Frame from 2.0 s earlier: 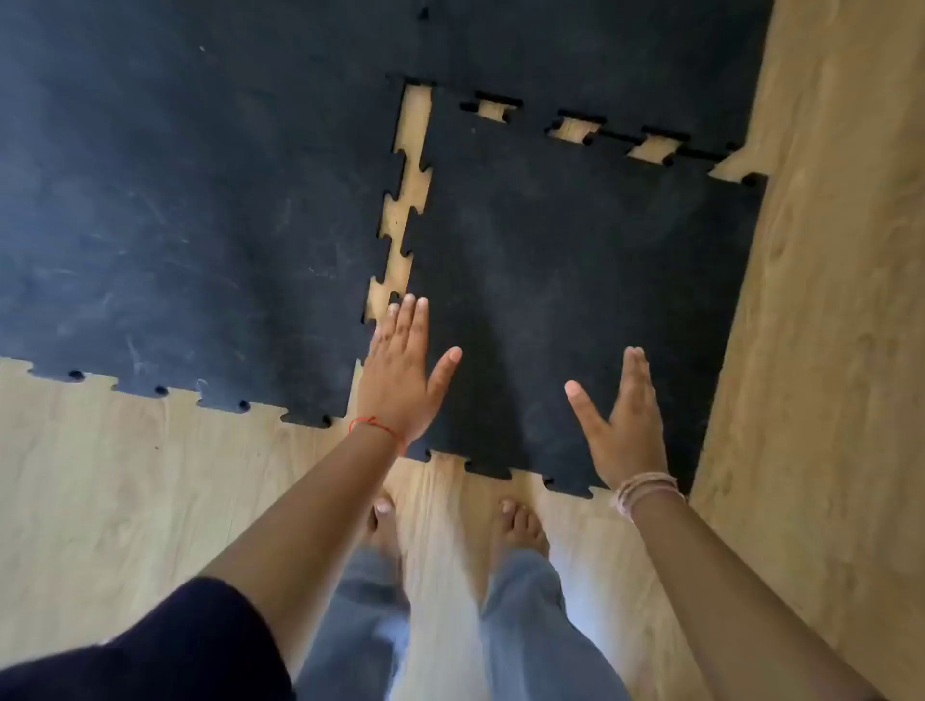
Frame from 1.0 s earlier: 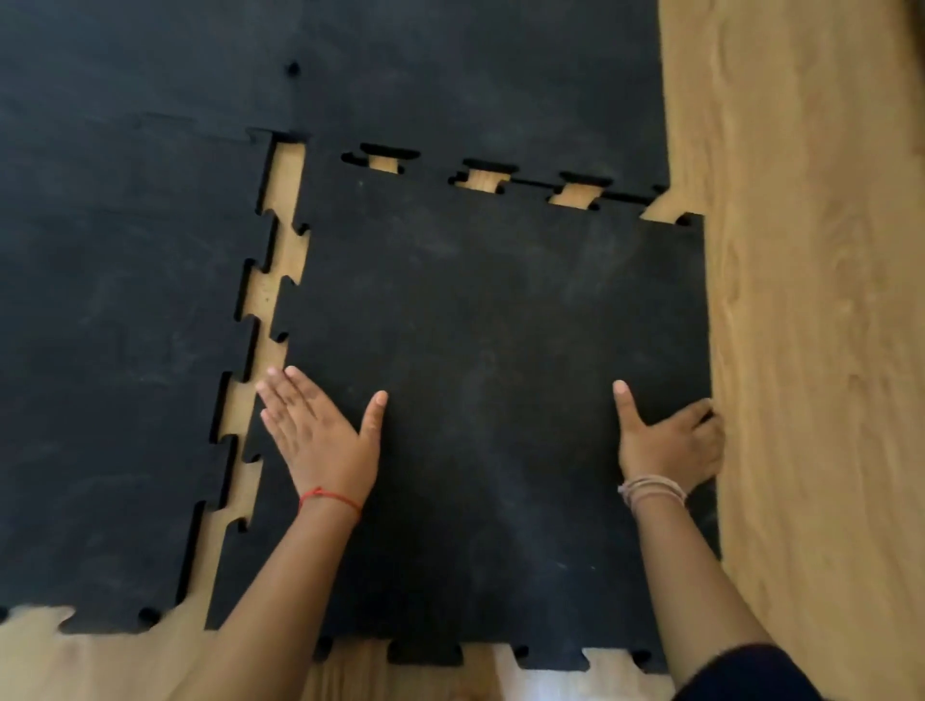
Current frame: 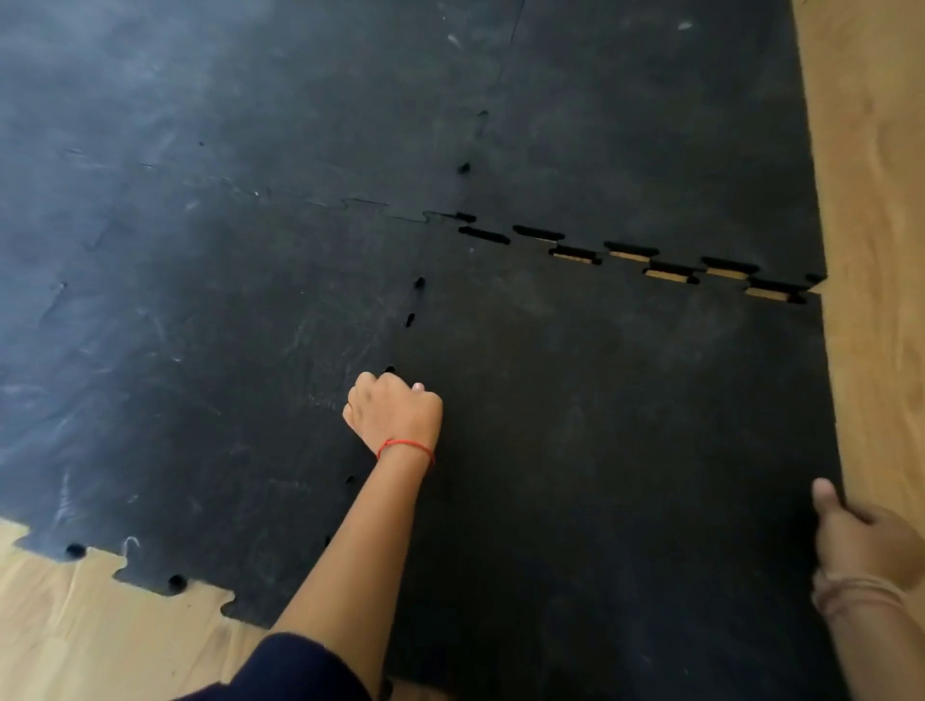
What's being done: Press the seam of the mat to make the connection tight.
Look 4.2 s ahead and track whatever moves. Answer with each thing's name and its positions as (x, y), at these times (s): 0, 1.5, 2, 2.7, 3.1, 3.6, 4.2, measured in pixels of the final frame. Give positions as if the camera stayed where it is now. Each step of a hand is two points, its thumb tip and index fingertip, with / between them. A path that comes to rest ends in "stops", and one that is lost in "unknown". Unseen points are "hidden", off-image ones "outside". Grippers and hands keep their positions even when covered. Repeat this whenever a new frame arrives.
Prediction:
black interlocking mat tile: (607, 465) (488, 485) (481, 493) (496, 459) (500, 438) (468, 450) (477, 452)
left hand: (414, 380)/(402, 401) (372, 561)/(305, 569) (360, 577)/(295, 591) (372, 557)/(319, 567) (382, 543)/(323, 571) (381, 538)/(318, 550) (384, 542)/(316, 546)
right hand: (833, 514)/(841, 532) (393, 406)/(390, 344) (364, 485)/(365, 456) (425, 274)/(463, 228) (421, 257)/(472, 222) (408, 260)/(432, 253) (434, 253)/(494, 221)

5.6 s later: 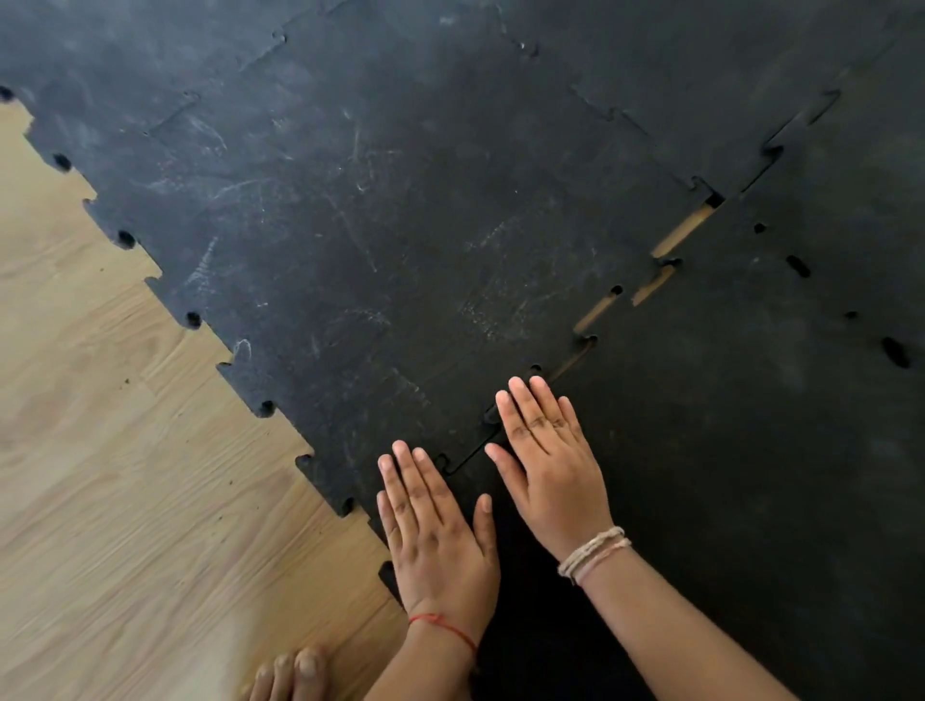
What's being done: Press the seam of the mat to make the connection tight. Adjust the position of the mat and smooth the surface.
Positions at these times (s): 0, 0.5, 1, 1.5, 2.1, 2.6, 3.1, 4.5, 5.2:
black interlocking mat tile: (730, 520) (751, 533) (753, 520) (752, 515) (733, 545) hidden hidden (734, 527) (731, 535)
left hand: (476, 489)/(407, 453) (474, 489)/(409, 454) (475, 486)/(417, 446) (479, 485)/(425, 441) (473, 465)/(419, 428) unknown
right hand: (493, 439)/(505, 389) (486, 430)/(503, 402) (489, 406)/(511, 396) (464, 364)/(486, 313) (464, 348)/(498, 288) unknown

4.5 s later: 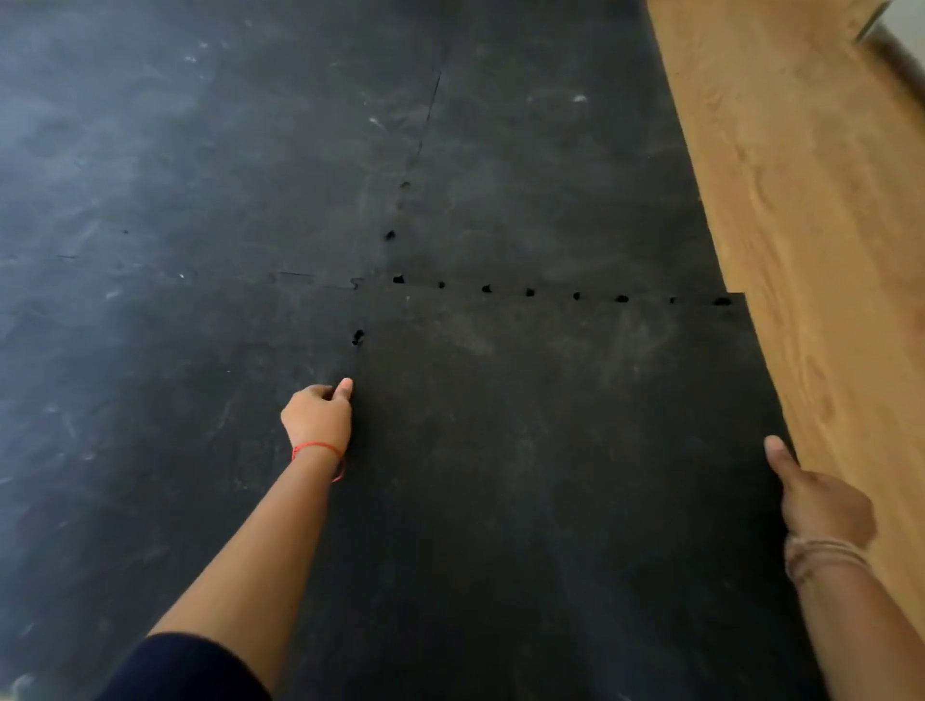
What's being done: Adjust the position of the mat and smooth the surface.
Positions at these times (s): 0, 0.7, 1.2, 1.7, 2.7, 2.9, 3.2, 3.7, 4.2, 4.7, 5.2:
black interlocking mat tile: (549, 477) (561, 483) hidden hidden (529, 462) stops

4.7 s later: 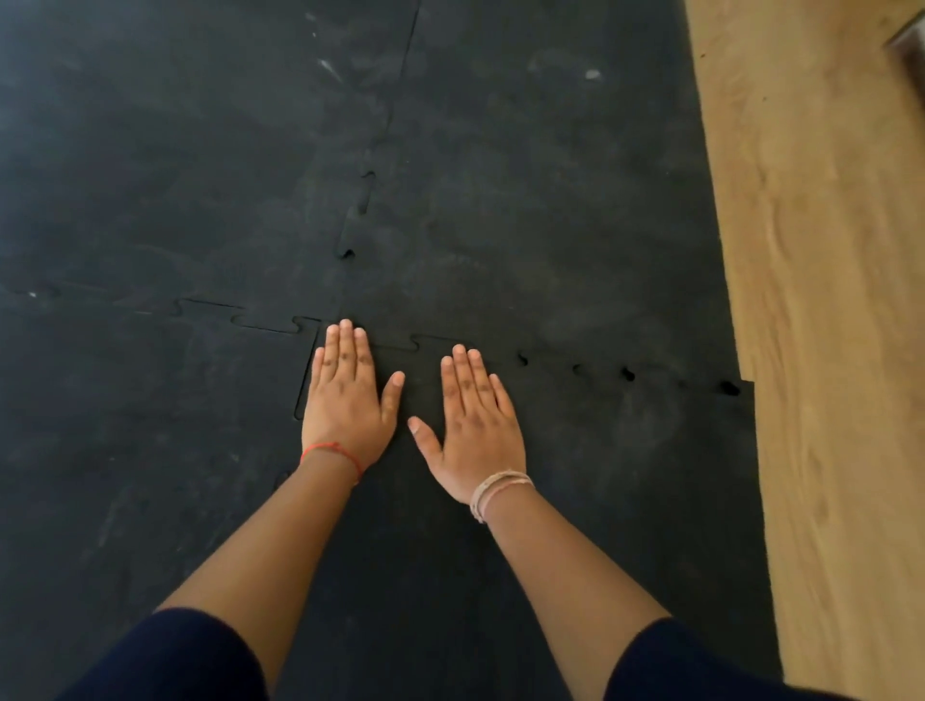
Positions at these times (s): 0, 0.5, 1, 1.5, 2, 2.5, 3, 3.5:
left hand: (395, 370)/(351, 323) (530, 440)/(492, 380) (541, 443)/(514, 384) (601, 470)/(560, 401) (590, 458)/(546, 403) (581, 544)/(539, 468) (561, 580)/(524, 503) outside/(433, 610)
right hand: (418, 414)/(454, 358) (531, 426)/(553, 371) (596, 423)/(620, 371) (601, 433)/(633, 377) (674, 425)/(733, 389) (657, 579)/(722, 530) (655, 603)/(724, 560) outside/(702, 694)

